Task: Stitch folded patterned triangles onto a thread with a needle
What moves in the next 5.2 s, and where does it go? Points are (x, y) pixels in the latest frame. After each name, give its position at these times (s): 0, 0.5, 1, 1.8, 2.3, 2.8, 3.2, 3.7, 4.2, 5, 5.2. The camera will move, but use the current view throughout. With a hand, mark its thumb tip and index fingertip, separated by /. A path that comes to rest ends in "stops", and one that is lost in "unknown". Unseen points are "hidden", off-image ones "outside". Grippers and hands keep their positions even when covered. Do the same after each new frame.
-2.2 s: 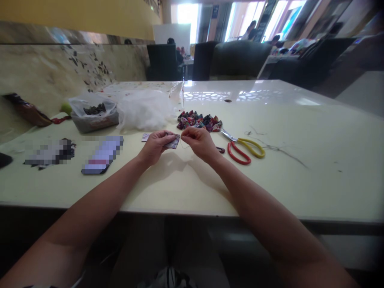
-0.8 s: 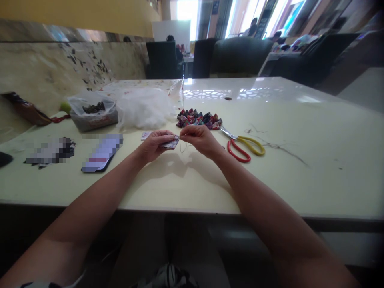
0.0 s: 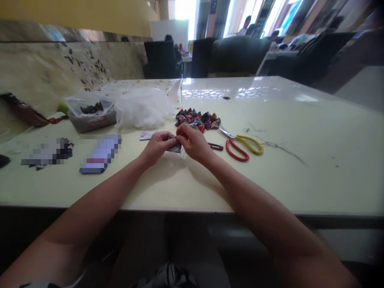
small folded patterned fabric piece: (175, 147) (178, 153) (171, 142) (171, 139) (175, 142) stops
sewing needle with thread: (176, 138) (197, 122) (220, 104) (215, 111) (179, 135) stops
left hand: (182, 139)/(176, 141) (181, 146)/(176, 148) (175, 138)/(171, 137) (175, 134)/(170, 135) stops
right hand: (178, 137)/(179, 138) (175, 132)/(177, 138) (217, 95)/(213, 98) (210, 106)/(212, 113) (178, 136)/(180, 140) (182, 133)/(183, 136) (179, 134)/(178, 137) stops

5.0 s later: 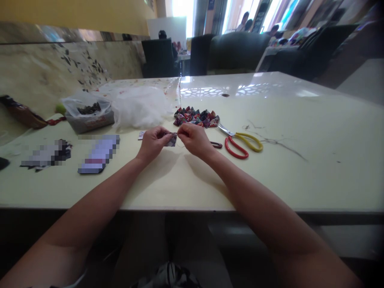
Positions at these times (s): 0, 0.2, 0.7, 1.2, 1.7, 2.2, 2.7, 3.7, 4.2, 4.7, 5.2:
small folded patterned fabric piece: (171, 140) (171, 140) (169, 141) (169, 141) (169, 141) (171, 144) (172, 145) (174, 149) (175, 149) (176, 152) (173, 143)
sewing needle with thread: (176, 134) (176, 134) (174, 134) (173, 133) (176, 135) (175, 137) (175, 136) hidden hidden hidden (189, 119)
left hand: (176, 135)/(170, 136) (175, 134)/(171, 133) (173, 133)/(171, 134) (173, 133)/(170, 133) (172, 133)/(170, 133) (175, 137)/(172, 138) (176, 137)/(172, 137) (179, 142)/(176, 144) (180, 142)/(177, 144) (180, 145)/(175, 147) (176, 137)/(173, 138)
right hand: (180, 135)/(180, 139) (180, 134)/(178, 138) (179, 134)/(173, 137) (178, 135)/(171, 136) (177, 136)/(176, 137) (176, 138)/(176, 139) (177, 137)/(177, 138) (176, 134)/(179, 137) (172, 135)/(177, 139) (172, 134)/(177, 139) (188, 113)/(194, 118)

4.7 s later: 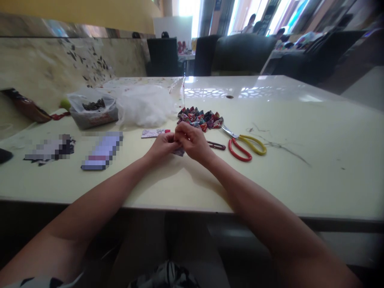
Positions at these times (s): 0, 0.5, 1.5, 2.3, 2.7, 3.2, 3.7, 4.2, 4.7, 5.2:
small folded patterned fabric piece: (179, 151) (176, 142) (170, 136) (175, 137) (175, 139) stops
sewing needle with thread: hidden (194, 119) (229, 110) (183, 129) (182, 132) (182, 134) (181, 134) (181, 133) (178, 133) (177, 134)
left hand: (184, 145)/(179, 147) (180, 136)/(176, 138) (172, 129)/(169, 130) (176, 131)/(173, 132) stops
right hand: (177, 133)/(181, 138) (194, 112)/(199, 118) (232, 104)/(230, 109) (186, 128)/(188, 131) (183, 133)/(184, 136) (183, 134)/(184, 138) (183, 134)/(181, 138) (183, 135)/(182, 138) (182, 136)/(176, 134) (183, 137)/(176, 138)

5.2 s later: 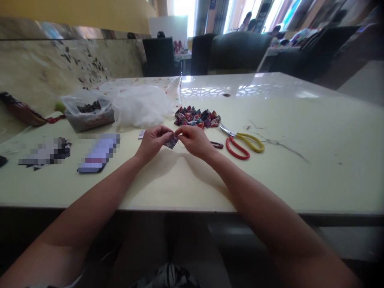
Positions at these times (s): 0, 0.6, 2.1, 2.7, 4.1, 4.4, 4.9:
right hand: (180, 137)/(173, 138) (180, 138)/(172, 141) (182, 139)/(174, 142) (179, 141)/(176, 146) (178, 134)/(178, 137) stops

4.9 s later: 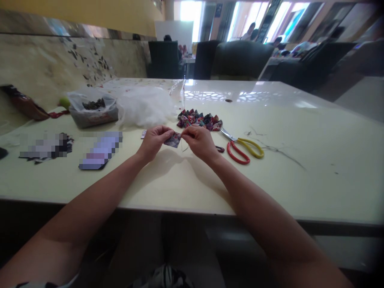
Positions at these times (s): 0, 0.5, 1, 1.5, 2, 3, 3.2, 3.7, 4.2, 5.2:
sewing needle with thread: (181, 134) (181, 135) (181, 135) (181, 136) (180, 135) (177, 134) (177, 134) (179, 137) (178, 136) (228, 104)
left hand: (176, 131)/(173, 134) (178, 133)/(173, 135) (178, 134)/(174, 136) (179, 134)/(175, 137) (178, 134)/(175, 135) (177, 134)/(175, 134) (176, 134)/(175, 135) (179, 137)/(176, 138) (184, 139)/(179, 142) (176, 137)/(172, 137)
right hand: (183, 135)/(182, 140) (183, 136)/(183, 140) (184, 137)/(183, 141) (183, 137)/(183, 141) (183, 135)/(182, 139) (182, 136)/(176, 136) (181, 136)/(177, 136) (179, 137)/(182, 139) (179, 137)/(180, 139) (226, 99)/(223, 102)

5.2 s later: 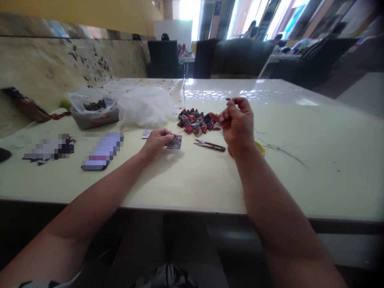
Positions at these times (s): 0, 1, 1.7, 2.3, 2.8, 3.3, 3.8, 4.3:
sewing needle with thread: (229, 102) (185, 131) (184, 133) (183, 134) (182, 135) (181, 135) stops
right hand: (226, 97)/(223, 101) (183, 132)/(186, 133) (182, 134)/(184, 138) (183, 134)/(184, 138) (184, 136)/(185, 140) (182, 136)/(182, 139) (181, 136)/(180, 139) (181, 135)/(177, 138)

